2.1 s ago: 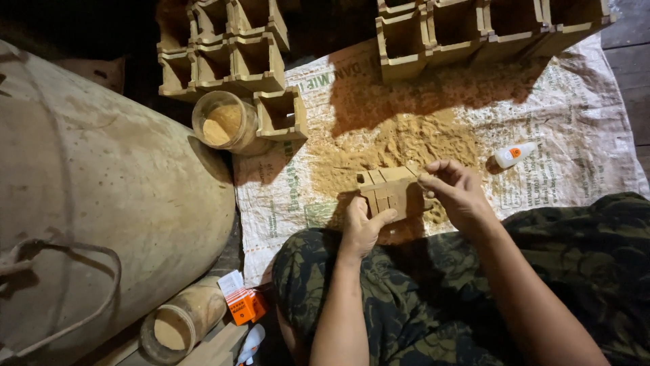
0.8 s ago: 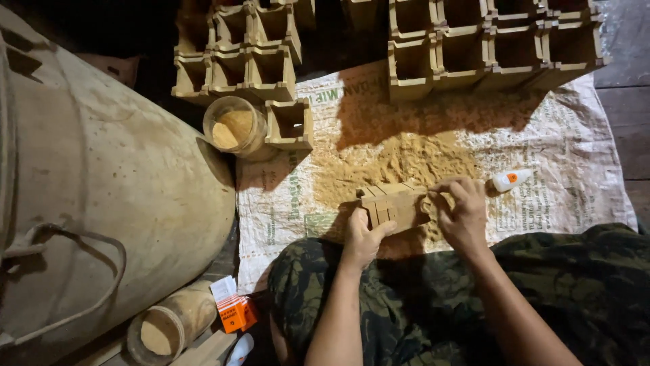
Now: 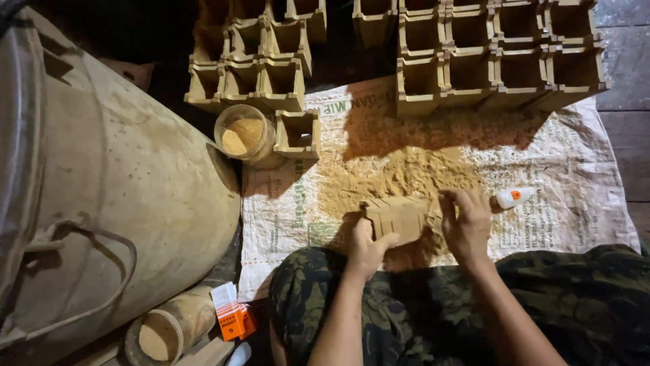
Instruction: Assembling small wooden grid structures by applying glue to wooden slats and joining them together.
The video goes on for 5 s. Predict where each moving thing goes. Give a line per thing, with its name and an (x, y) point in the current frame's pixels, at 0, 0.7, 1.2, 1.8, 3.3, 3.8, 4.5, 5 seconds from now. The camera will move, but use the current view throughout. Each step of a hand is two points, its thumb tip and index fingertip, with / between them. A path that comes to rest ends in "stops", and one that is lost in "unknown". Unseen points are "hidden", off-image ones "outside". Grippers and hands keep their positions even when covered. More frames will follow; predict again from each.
right hand: (445, 196)/(442, 195) (447, 204)/(452, 205) (406, 202)/(410, 198) (438, 191)/(437, 192) (437, 209)/(443, 198) (423, 218)/(439, 198) (422, 214)/(436, 198) (455, 211)/(451, 206)

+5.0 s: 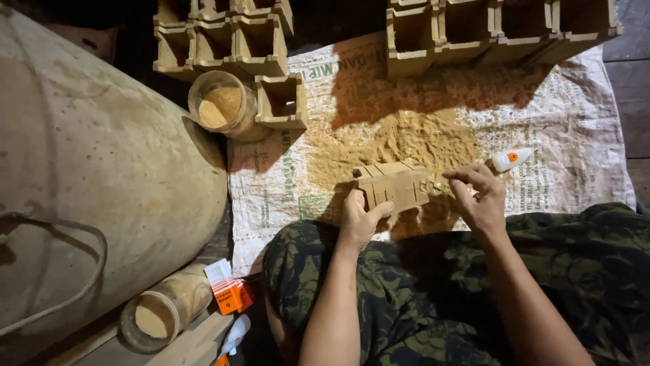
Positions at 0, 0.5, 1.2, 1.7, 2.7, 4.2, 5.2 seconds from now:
left hand: (384, 209)/(374, 201) (384, 207)/(369, 202) (397, 213)/(382, 208) (400, 220)/(391, 206) (391, 213)/(384, 207) (394, 219)/(383, 217) (372, 176)/(383, 194)
right hand: (449, 180)/(445, 175) (445, 198)/(439, 188) (414, 184)/(417, 183) (413, 180)/(419, 173) (450, 165)/(447, 169) (411, 169)/(414, 168) (488, 163)/(497, 160)

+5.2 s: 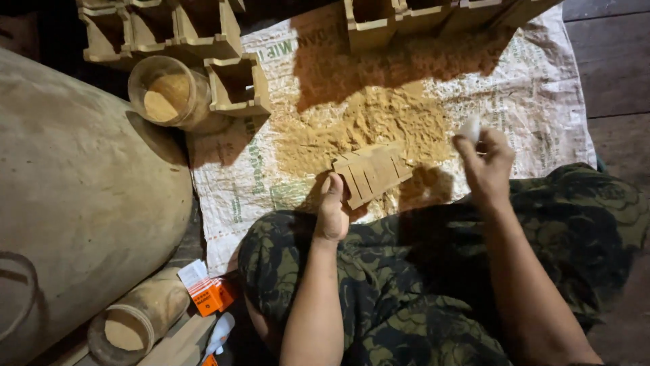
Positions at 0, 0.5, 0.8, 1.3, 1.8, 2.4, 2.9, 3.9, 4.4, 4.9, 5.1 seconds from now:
white glue bottle with orange label: (470, 132) (384, 175) (366, 188) (362, 188) (358, 189) (357, 189) (358, 189) (368, 189) (375, 184) (387, 178) (389, 177)
left hand: (338, 161)/(353, 179) (302, 170)/(347, 188) (306, 181)/(353, 200) (305, 179)/(349, 194) (307, 176)/(350, 189) (313, 179)/(348, 188) (312, 180)/(349, 186) (313, 177)/(353, 187) (311, 176)/(355, 187) (312, 177)/(344, 187) (312, 178)/(343, 188)
right hand: (457, 136)/(466, 133) (385, 182)/(391, 167) (374, 186)/(372, 182) (371, 186)/(368, 182) (368, 189)/(366, 182) (364, 189)/(362, 182) (362, 191)/(364, 183) (372, 187)/(374, 182) (377, 185)/(381, 181) (388, 178)/(391, 176) (392, 175)/(393, 174)

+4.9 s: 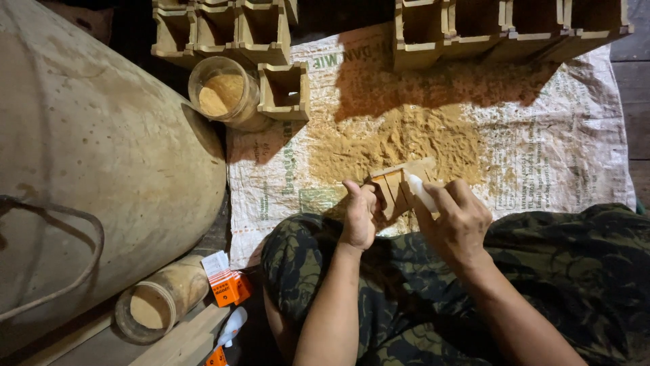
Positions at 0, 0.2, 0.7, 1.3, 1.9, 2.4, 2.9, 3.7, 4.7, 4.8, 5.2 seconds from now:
small grooved wooden box: (403, 186) (402, 187) (401, 187) (401, 188) (405, 189) (380, 166) (327, 151) (392, 189) (395, 189) (381, 186) (343, 167)
white glue bottle with orange label: (421, 192) (424, 191) (433, 188) (441, 187) (478, 173) (508, 170) (480, 177) stops
left hand: (340, 184)/(370, 198) (341, 185)/(369, 199) (339, 185)/(370, 199) (341, 185)/(374, 200) (343, 178)/(388, 197) (398, 198)/(382, 184) (351, 191)/(343, 178) (349, 171)/(370, 171) (349, 190)/(361, 186) (348, 183)/(350, 174) (316, 181)/(310, 172)
right hand: (420, 193)/(424, 191) (425, 190)/(427, 189) (435, 187)/(436, 185) (442, 186)/(442, 185) (469, 177)/(486, 173) (497, 174)/(516, 167) (490, 193)/(518, 161) (418, 202)/(422, 202) (447, 171)/(439, 200) (431, 173)/(418, 182) (404, 170)/(405, 148)

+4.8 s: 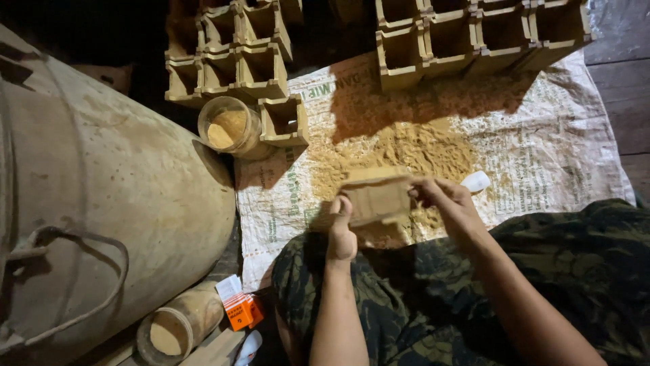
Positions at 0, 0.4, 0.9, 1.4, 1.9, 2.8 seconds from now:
small grooved wooden box: (378, 198) (343, 184) (360, 184) (370, 189) (374, 191) (378, 191)
left hand: (348, 199)/(350, 190) (317, 199)/(312, 191) (327, 192)/(326, 182) (336, 193)/(336, 181) (340, 200)/(341, 185) (344, 197)/(346, 184)
right hand: (420, 182)/(411, 192) (401, 182)/(399, 162) (411, 185)/(414, 180) (396, 201)/(404, 186) (402, 201)/(406, 190) (396, 207)/(409, 194)

